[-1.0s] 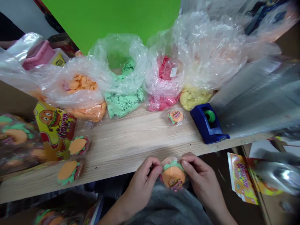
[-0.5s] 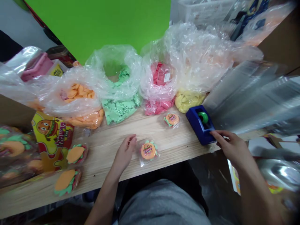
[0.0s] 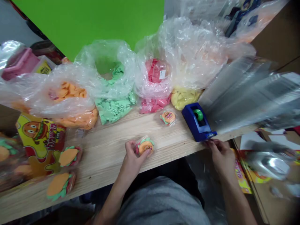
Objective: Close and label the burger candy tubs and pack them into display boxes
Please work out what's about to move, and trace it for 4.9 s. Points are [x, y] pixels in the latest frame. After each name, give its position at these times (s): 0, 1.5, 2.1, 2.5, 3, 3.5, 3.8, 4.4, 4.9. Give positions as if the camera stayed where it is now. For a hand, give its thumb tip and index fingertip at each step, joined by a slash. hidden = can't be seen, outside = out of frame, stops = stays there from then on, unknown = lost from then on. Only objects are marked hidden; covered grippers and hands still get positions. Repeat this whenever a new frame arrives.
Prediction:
burger candy tub: [145, 147] outside outside stops
burger candy tub: [168, 117] [172, 118] [167, 119] [144, 127] outside outside outside outside outside
burger candy tub: [70, 157] [70, 157] [70, 157] [70, 157] [70, 157] [69, 158] [84, 155] [143, 142] [137, 136]
burger candy tub: [60, 186] [60, 186] [60, 186] [60, 186] [60, 186] [60, 186] [76, 183] [136, 166] [139, 161]
left hand: [148, 149]/[137, 144] outside outside outside outside outside outside [131, 131]/[133, 128] [136, 117]/[138, 118]
right hand: [210, 143]/[208, 146] [172, 118]/[175, 114] [163, 122]/[171, 119] [136, 133]/[146, 121] [80, 162]/[82, 159] [73, 161]/[77, 160] [90, 156]/[92, 158] [151, 149]/[156, 152] [145, 153]/[147, 148]

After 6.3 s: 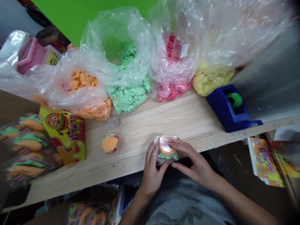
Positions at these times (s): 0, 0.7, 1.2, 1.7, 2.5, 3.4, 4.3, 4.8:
burger candy tub: [167, 148] [165, 147] [166, 146] [163, 147] [170, 164] [182, 193] [178, 190] [180, 188]
left hand: [166, 159]/[160, 144] [156, 156]/[155, 150] [150, 154]/[153, 148] [148, 152]/[146, 141] [141, 165]/[142, 155] [171, 181]/[173, 185] [167, 181]/[168, 183] [172, 175]/[172, 177]
right hand: [174, 164]/[171, 148] [177, 164]/[169, 159] [175, 160]/[167, 159] [169, 166]/[178, 136] [172, 182]/[185, 144] [181, 177]/[184, 186] [184, 182]/[179, 184] [182, 175]/[182, 178]

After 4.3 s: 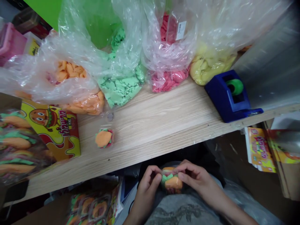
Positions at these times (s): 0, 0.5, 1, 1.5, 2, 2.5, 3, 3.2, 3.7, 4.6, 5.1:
burger candy tub: [104, 138] [104, 138] [104, 138] [104, 138] [104, 138] [104, 138] [104, 138] [104, 138] [104, 138] [151, 134] [158, 132]
burger candy tub: [172, 181] [174, 179] [175, 179] [173, 182] [182, 192] [183, 188] [189, 192] [190, 193] [192, 187] [189, 86] [189, 86]
left hand: [162, 172]/[163, 174] [167, 166]/[167, 169] [165, 165]/[167, 172] [165, 167]/[167, 171] [172, 182]/[174, 186] [175, 180]/[172, 183] [182, 187]/[184, 193] [186, 185]/[187, 192] [186, 173]/[185, 180] [120, 121]/[121, 121] [159, 146]/[163, 135]
right hand: [178, 173]/[174, 175] [177, 166]/[176, 170] [181, 169]/[177, 170] [177, 170]/[172, 170] [179, 179]/[179, 186] [183, 174]/[185, 184] [189, 183]/[183, 186] [189, 184]/[187, 189] [190, 171]/[192, 177] [166, 142]/[165, 127] [163, 142]/[165, 125]

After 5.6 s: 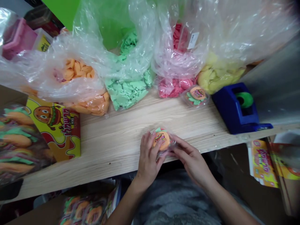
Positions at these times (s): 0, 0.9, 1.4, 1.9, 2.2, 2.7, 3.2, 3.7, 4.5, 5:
burger candy tub: [162, 141] [165, 155] [170, 164] [176, 191] [173, 182] [186, 196] [180, 199] [175, 195] [179, 192] [173, 186]
left hand: [163, 152]/[163, 140] [142, 157]/[137, 142] [150, 162]/[152, 158] [168, 175]/[170, 179] [161, 167]/[162, 171] [175, 180]/[175, 182] [173, 185]/[172, 190] [164, 192]/[168, 191] [166, 177]/[165, 183] [161, 154]/[165, 157]
right hand: [174, 148]/[171, 138] [183, 157]/[182, 149] [186, 161]/[181, 154] [178, 177]/[176, 182] [181, 169]/[176, 167] [182, 180]/[183, 183] [179, 181]/[177, 190] [183, 182]/[181, 188] [190, 176]/[188, 185] [217, 177]/[202, 171]

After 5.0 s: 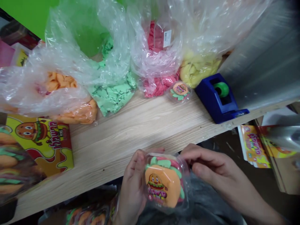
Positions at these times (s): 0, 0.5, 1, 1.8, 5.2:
burger candy tub: [164, 183] [182, 181] [174, 154] [146, 154] hidden
burger candy tub: [180, 91] [180, 91] [180, 91] [180, 91] outside
left hand: [144, 154]/[151, 157] [162, 154]/[168, 147] [160, 143]/[163, 137] [126, 150]/[133, 138] unknown
right hand: [189, 168]/[178, 165] [203, 137]/[193, 145] [254, 109]/[246, 115] [226, 147]/[224, 150] [91, 171]/[73, 146]

